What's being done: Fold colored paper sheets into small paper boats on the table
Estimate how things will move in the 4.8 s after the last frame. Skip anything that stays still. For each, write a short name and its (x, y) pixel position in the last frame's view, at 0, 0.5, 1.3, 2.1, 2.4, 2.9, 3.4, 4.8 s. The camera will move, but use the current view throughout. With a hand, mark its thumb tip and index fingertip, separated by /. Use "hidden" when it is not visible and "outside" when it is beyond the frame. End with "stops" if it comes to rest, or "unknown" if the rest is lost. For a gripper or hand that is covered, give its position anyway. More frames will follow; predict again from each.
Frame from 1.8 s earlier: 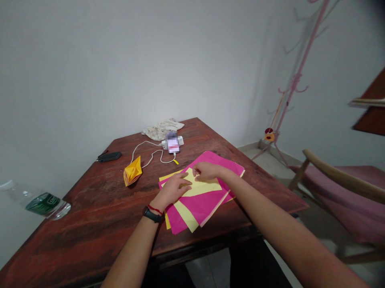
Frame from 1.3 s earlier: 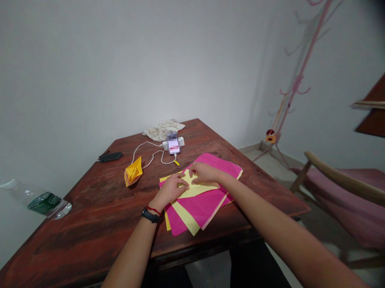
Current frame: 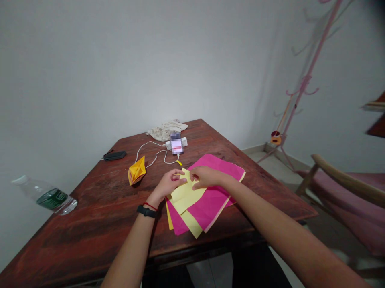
pale yellow folded paper: (187, 191) (185, 177) (182, 168) (185, 170) (186, 172) (184, 175) (185, 177) (182, 175)
left hand: (188, 182)/(186, 177) (184, 176)/(183, 170) (181, 171)/(178, 161) (184, 173)/(180, 167) (190, 177)/(186, 179) (189, 177)/(185, 179) (187, 175)/(183, 178) (184, 174)/(180, 169)
right hand: (194, 189)/(193, 182) (190, 173)/(190, 169) (185, 162)/(189, 167) (185, 167)/(189, 168) (183, 166)/(191, 171) (182, 167)/(187, 172) stops

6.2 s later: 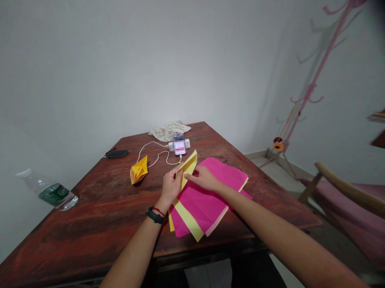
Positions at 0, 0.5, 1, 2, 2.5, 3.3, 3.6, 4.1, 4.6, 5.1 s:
left hand: (182, 171)/(186, 165) (181, 172)/(183, 161) (182, 179)/(186, 163) (179, 170)/(176, 157) (182, 171)/(178, 158) (183, 173)/(179, 158) unknown
right hand: (185, 176)/(185, 177) (189, 176)/(188, 178) (187, 181)/(184, 176) (196, 166)/(198, 163) (197, 167)/(197, 164) (196, 170)/(195, 167) (196, 170)/(193, 167) (197, 173)/(192, 169) (198, 169)/(195, 167) (197, 167)/(194, 165)

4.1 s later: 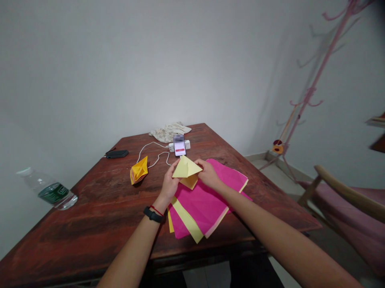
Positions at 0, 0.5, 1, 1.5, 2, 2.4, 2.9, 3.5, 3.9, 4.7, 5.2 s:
left hand: (184, 175)/(181, 159) (185, 174)/(181, 159) (181, 178)/(184, 164) (184, 171)/(176, 166) (183, 170)/(175, 164) (182, 169)/(181, 167) (179, 166)/(178, 163) (180, 171)/(177, 163) (185, 174)/(180, 164) (186, 174)/(184, 167) (185, 175)/(184, 166)
right hand: (197, 174)/(192, 170) (199, 170)/(195, 168) (197, 168)/(195, 166) (193, 173)/(191, 170) (188, 168)/(188, 168) (190, 169)/(192, 169) (191, 168)/(193, 168) (196, 163)/(197, 162) (195, 163)/(196, 162) (197, 161)/(200, 157) (193, 168)/(200, 151)

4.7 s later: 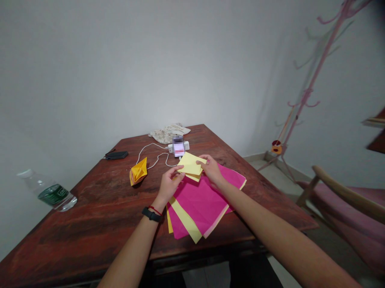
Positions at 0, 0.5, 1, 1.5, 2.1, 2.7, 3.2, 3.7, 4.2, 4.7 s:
pale yellow folded paper: (191, 166) (190, 166) (189, 162) (184, 174) (190, 178) (193, 183) (193, 188) (191, 185) (191, 187) (193, 188)
left hand: (185, 175)/(184, 168) (184, 176)/(183, 167) (186, 175)/(174, 159) (177, 174)/(178, 171) (179, 179)/(186, 173) (187, 180)/(188, 174) (188, 179)/(189, 179) (183, 172)/(182, 177) (184, 173)/(184, 177) (187, 176)/(185, 171)
right hand: (196, 162)/(199, 159) (192, 169)/(199, 152) (193, 165)/(199, 153) (190, 173)/(189, 171) (190, 170)/(194, 168) (191, 176)/(193, 172) (188, 180)/(192, 178) (188, 178)/(191, 177) (189, 178)/(192, 171) (188, 175)/(191, 174)

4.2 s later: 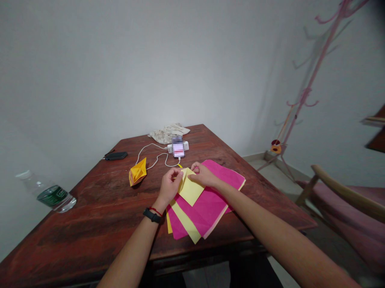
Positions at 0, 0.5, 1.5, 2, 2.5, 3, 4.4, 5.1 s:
pale yellow folded paper: (190, 187) (192, 188) (190, 181) (184, 173) (187, 167) (188, 169) (186, 166) (187, 169)
left hand: (183, 173)/(183, 177) (186, 176)/(184, 171) (187, 177)/(185, 176) (180, 171)/(178, 168) (178, 170)/(176, 166) (180, 170)/(177, 169) (181, 173)/(175, 162) (183, 177)/(178, 166)
right hand: (189, 178)/(191, 171) (187, 175)/(190, 173) (189, 169)/(191, 169) (190, 168)/(192, 168) (192, 168)/(194, 160) (192, 169)/(192, 165) (192, 168)/(193, 164) (192, 168)/(195, 160)

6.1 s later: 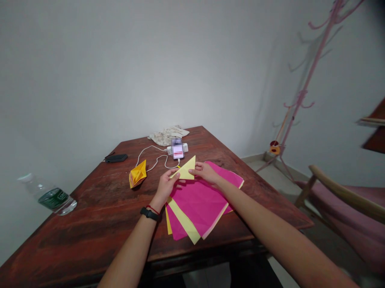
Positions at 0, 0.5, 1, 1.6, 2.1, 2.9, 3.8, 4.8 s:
pale yellow folded paper: (186, 170) (185, 171) (187, 174) (181, 172) (180, 172) (185, 173) (184, 175) (177, 169)
right hand: (189, 172)/(188, 168) (187, 174)/(188, 167) (188, 169)/(191, 170) (183, 183)/(182, 169) (184, 182)/(182, 168) (190, 170)/(187, 166) (186, 173)/(184, 174) (190, 166)/(189, 165)

